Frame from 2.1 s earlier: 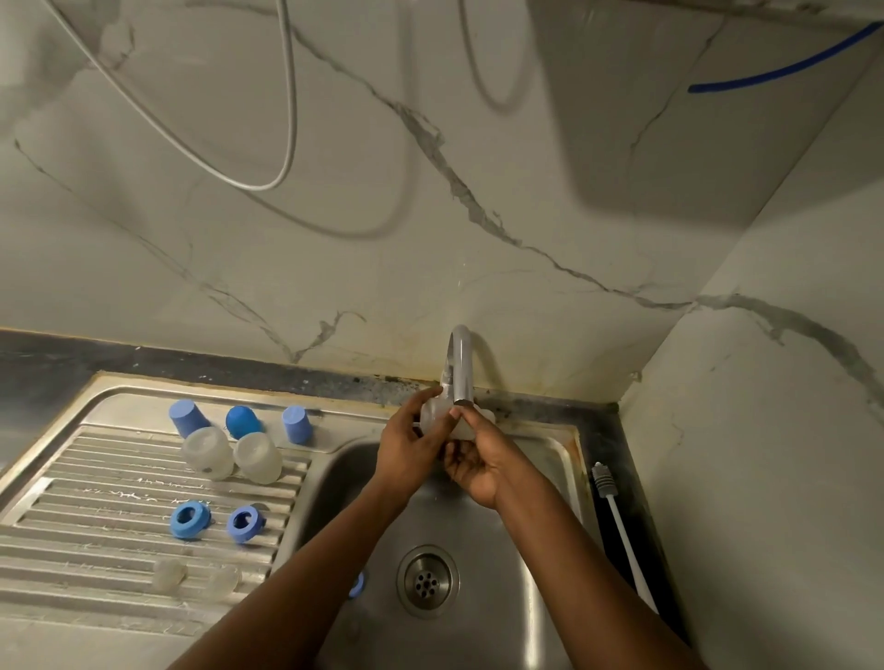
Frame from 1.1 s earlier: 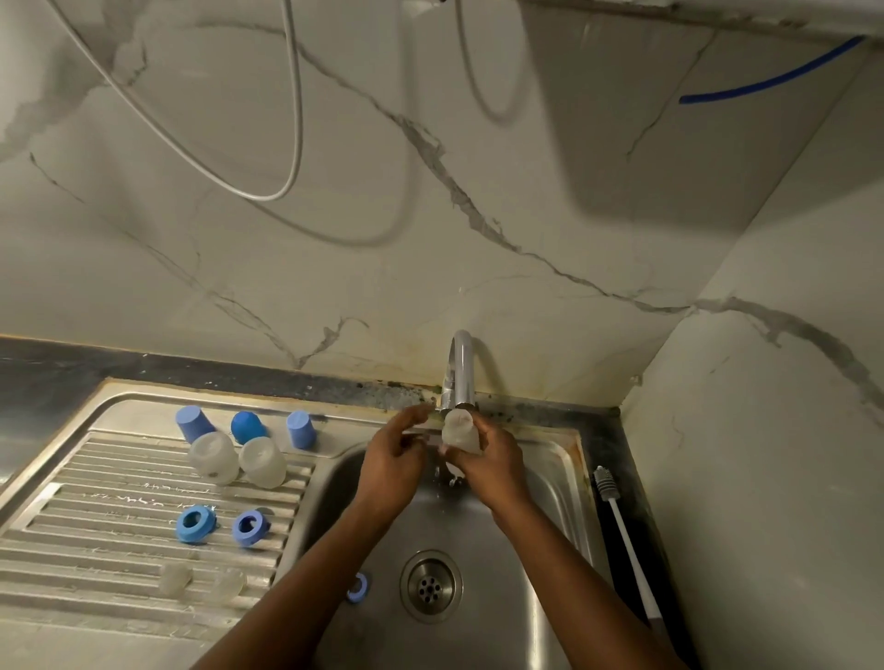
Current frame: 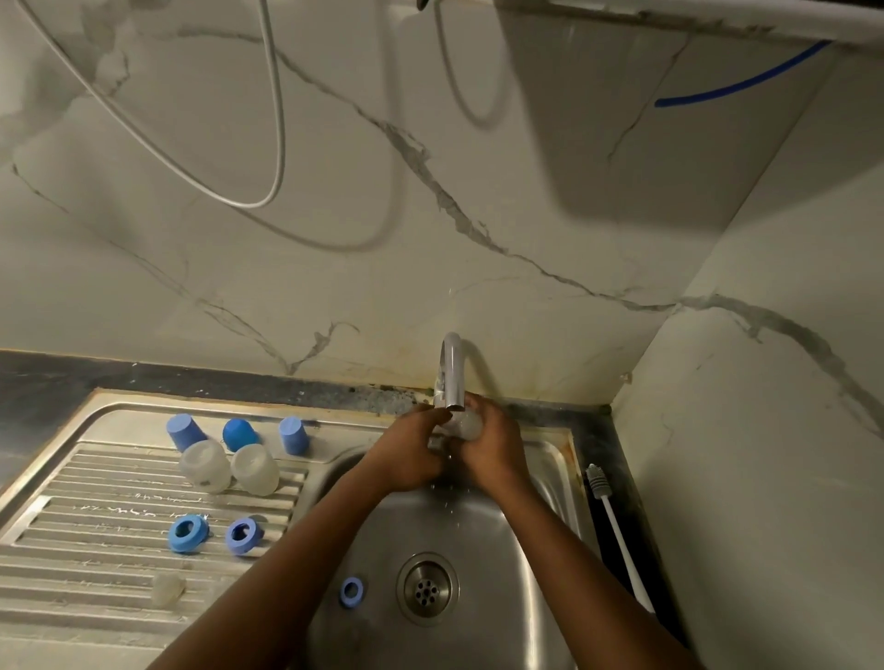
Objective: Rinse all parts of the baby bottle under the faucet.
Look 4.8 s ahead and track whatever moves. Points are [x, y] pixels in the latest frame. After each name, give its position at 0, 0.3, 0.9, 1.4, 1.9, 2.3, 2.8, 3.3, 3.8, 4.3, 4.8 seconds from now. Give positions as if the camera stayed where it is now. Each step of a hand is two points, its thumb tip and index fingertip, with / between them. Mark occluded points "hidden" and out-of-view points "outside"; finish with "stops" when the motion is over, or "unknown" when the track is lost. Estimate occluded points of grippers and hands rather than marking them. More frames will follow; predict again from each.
clear baby bottle: [461, 426] [452, 432] [447, 437] [447, 449] [447, 447] [441, 439] [425, 487] [398, 483] [260, 466] [109, 469] [131, 473]
left hand: [441, 461]/[449, 419] [442, 454]/[459, 441] [437, 449]/[443, 408] [411, 447]/[424, 424] [421, 443]/[433, 438] [414, 433]/[426, 421] [422, 490]/[418, 466] [406, 504]/[394, 458] [272, 481]/[249, 442] [125, 487]/[101, 449] [141, 488]/[123, 453]
right hand: [445, 435]/[456, 399] [438, 436]/[445, 411] [430, 444]/[442, 411] [429, 446]/[440, 437] [444, 424]/[445, 434] [455, 420]/[433, 437] [429, 464]/[421, 488] [414, 471]/[386, 506] [309, 465]/[300, 493] [199, 496]/[205, 509] [195, 501]/[197, 512]

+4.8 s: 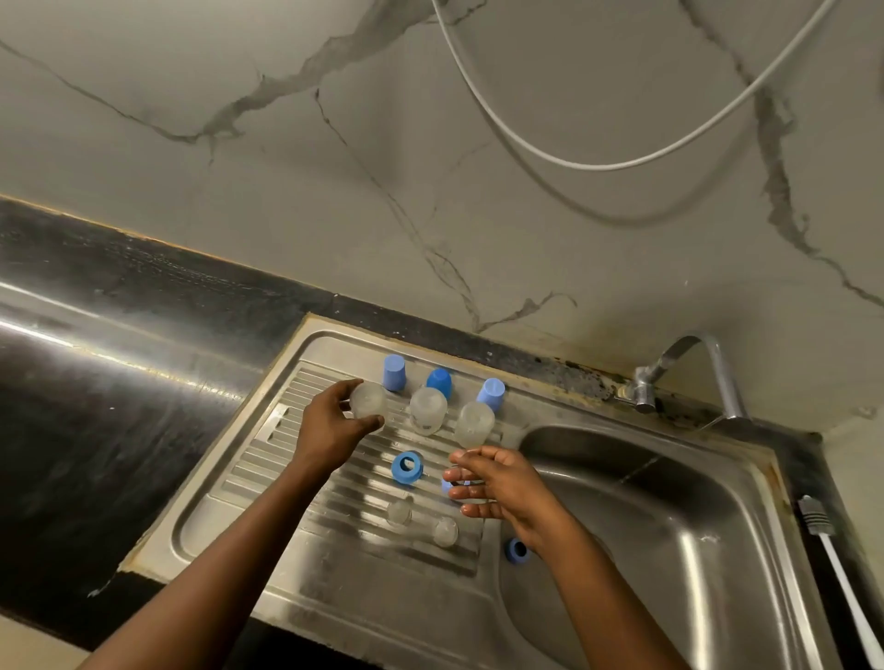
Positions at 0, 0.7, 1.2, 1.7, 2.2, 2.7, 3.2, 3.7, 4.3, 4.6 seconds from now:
periwinkle screw ring: [518, 551] [518, 551] [518, 551] [516, 551] [525, 558] [634, 449] [680, 425] [678, 428] [674, 423] [670, 424]
left hand: [384, 421]/[363, 384] [390, 411]/[364, 361] [478, 465]/[479, 441] [529, 527]/[534, 511] [546, 543]/[547, 524] [654, 479]/[662, 472] [702, 424]/[712, 426] [705, 426]/[709, 433] [699, 453]/[694, 424] [696, 462]/[712, 441]
right hand: [456, 450]/[449, 458] [461, 449]/[453, 458] [512, 467]/[498, 472] [532, 552]/[532, 550] [546, 569]/[545, 568] [638, 470]/[652, 461] [711, 416]/[698, 429] [703, 421]/[689, 417] [712, 411]/[687, 418] [704, 418]/[696, 417]

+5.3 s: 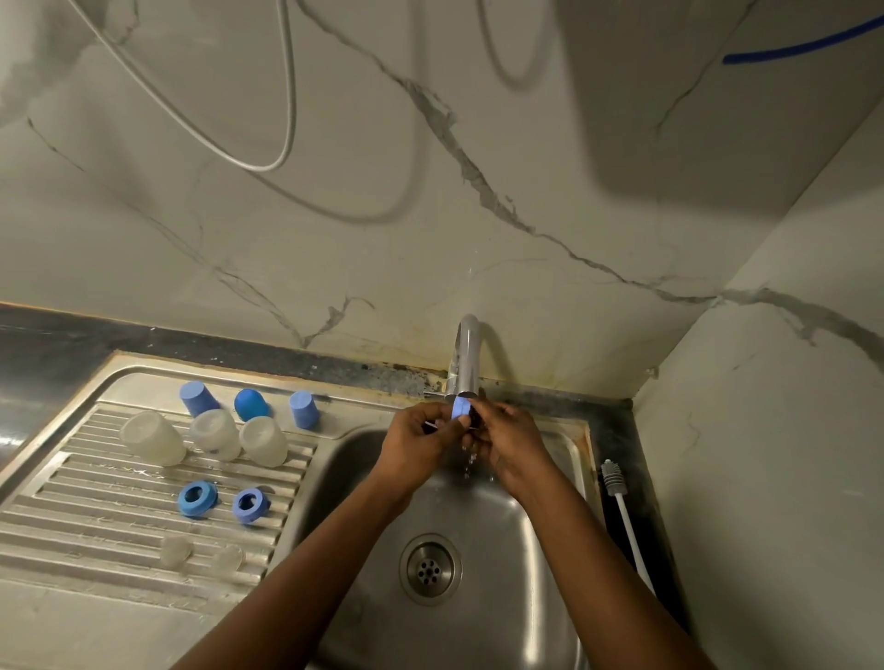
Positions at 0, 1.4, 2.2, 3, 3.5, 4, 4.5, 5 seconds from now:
periwinkle screw ring: [461, 409] [454, 407] [462, 415] [369, 472] [217, 503] [113, 502] [136, 494] [140, 496]
left hand: [465, 415]/[474, 422] [440, 399]/[456, 419] [457, 418]/[456, 427] [375, 490]/[376, 450] [230, 526]/[222, 489] [129, 515]/[119, 482] [147, 503]/[140, 477] [165, 502]/[152, 487]
right hand: [472, 398]/[462, 400] [465, 402]/[456, 394] [472, 402]/[464, 397] [397, 469]/[392, 466] [311, 486]/[308, 483] [266, 509]/[264, 505] [264, 510]/[261, 506] [295, 504]/[294, 500]

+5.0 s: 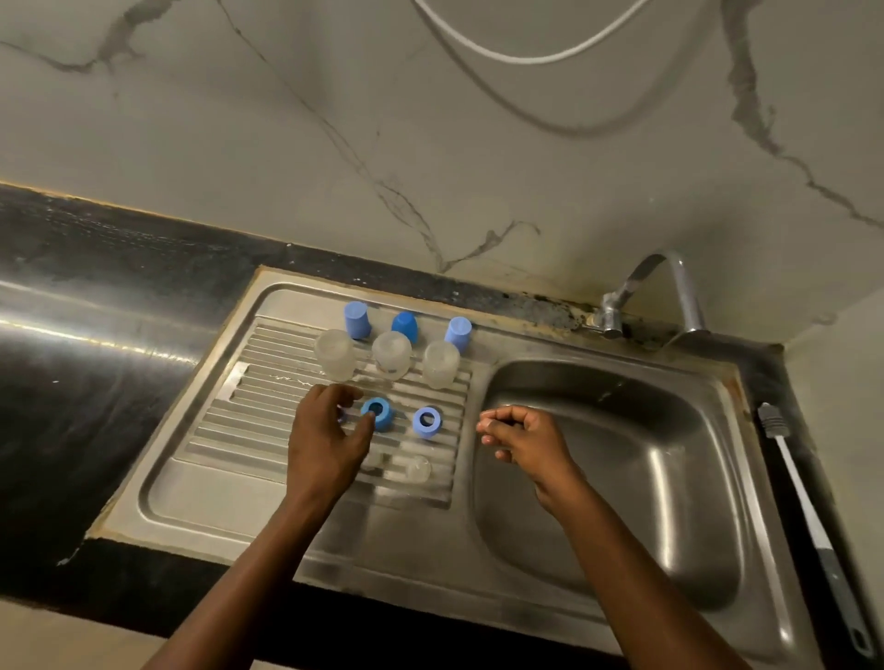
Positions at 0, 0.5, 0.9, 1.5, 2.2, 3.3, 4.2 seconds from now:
clear silicone nipple: hidden hidden hidden [584, 419] [662, 347] stops
left hand: [373, 415]/[363, 401] [504, 473]/[504, 455] [510, 483]/[509, 462] [569, 435]/[564, 419] [662, 341]/[670, 346] [673, 370]/[688, 352] [670, 379]/[682, 354]
right hand: [485, 424]/[481, 420] [505, 498]/[500, 483] [505, 515]/[500, 504] [584, 416]/[591, 412] [670, 333]/[665, 351] [654, 347]/[641, 336] [652, 344]/[650, 337]

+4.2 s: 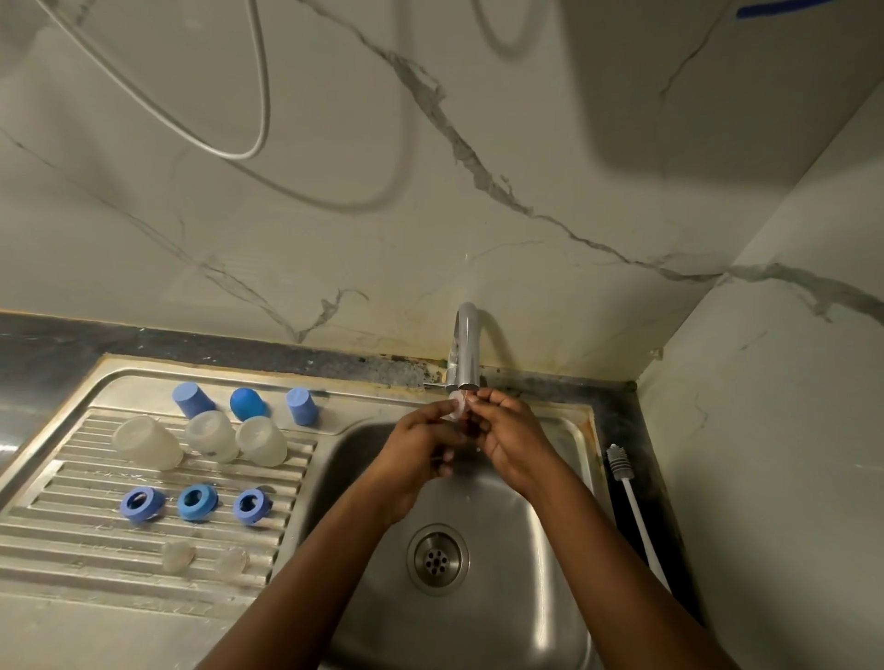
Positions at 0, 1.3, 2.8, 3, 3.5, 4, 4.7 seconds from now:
clear silicone nipple: [460, 403] [460, 401] [463, 415] [460, 434] [474, 448] [481, 447] [458, 453]
left hand: [462, 438]/[474, 411] [458, 435]/[465, 402] [428, 402]/[429, 397] [426, 394]/[426, 386] [420, 392]/[428, 388] [426, 385]/[435, 376] [420, 374]/[439, 376]
right hand: [466, 401]/[462, 394] [469, 399]/[467, 392] [454, 422]/[458, 406] [453, 440]/[457, 427] [457, 464]/[463, 437] [464, 464]/[469, 434] [443, 475]/[455, 450]

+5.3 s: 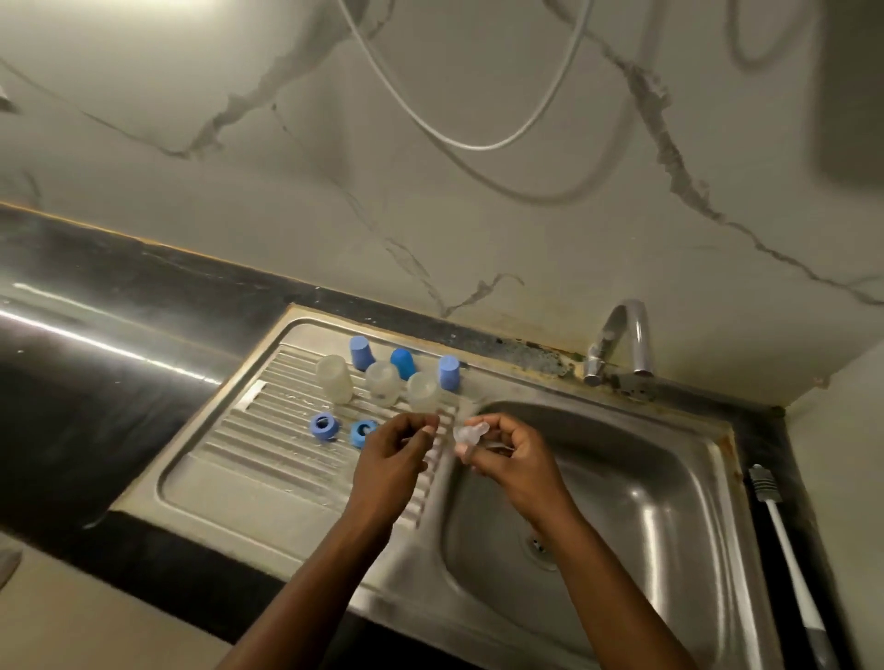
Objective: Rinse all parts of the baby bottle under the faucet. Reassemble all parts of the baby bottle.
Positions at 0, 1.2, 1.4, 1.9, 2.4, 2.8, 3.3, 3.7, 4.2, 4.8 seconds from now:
clear silicone nipple: [470, 435] [309, 457] stops
clear baby bottle: [423, 392] [423, 392] [423, 392] [423, 392] [428, 386] [421, 388] [362, 448] [336, 502] [349, 527] [349, 527]
left hand: [427, 429]/[439, 421] [241, 433]/[250, 424] [259, 430]/[269, 420] [336, 417]/[347, 410] [372, 402]/[380, 399] [375, 406]/[376, 395] [364, 471]/[359, 438] [345, 530]/[339, 481] [354, 548]/[353, 499] [314, 510]/[333, 472]
right hand: [458, 447]/[464, 426] [302, 451]/[301, 449] [300, 446]/[306, 430] [393, 397]/[398, 388] [412, 394]/[430, 359] [418, 381]/[442, 369] [385, 442]/[372, 445] [383, 495]/[380, 501] [393, 506]/[400, 486] [391, 481]/[401, 471]

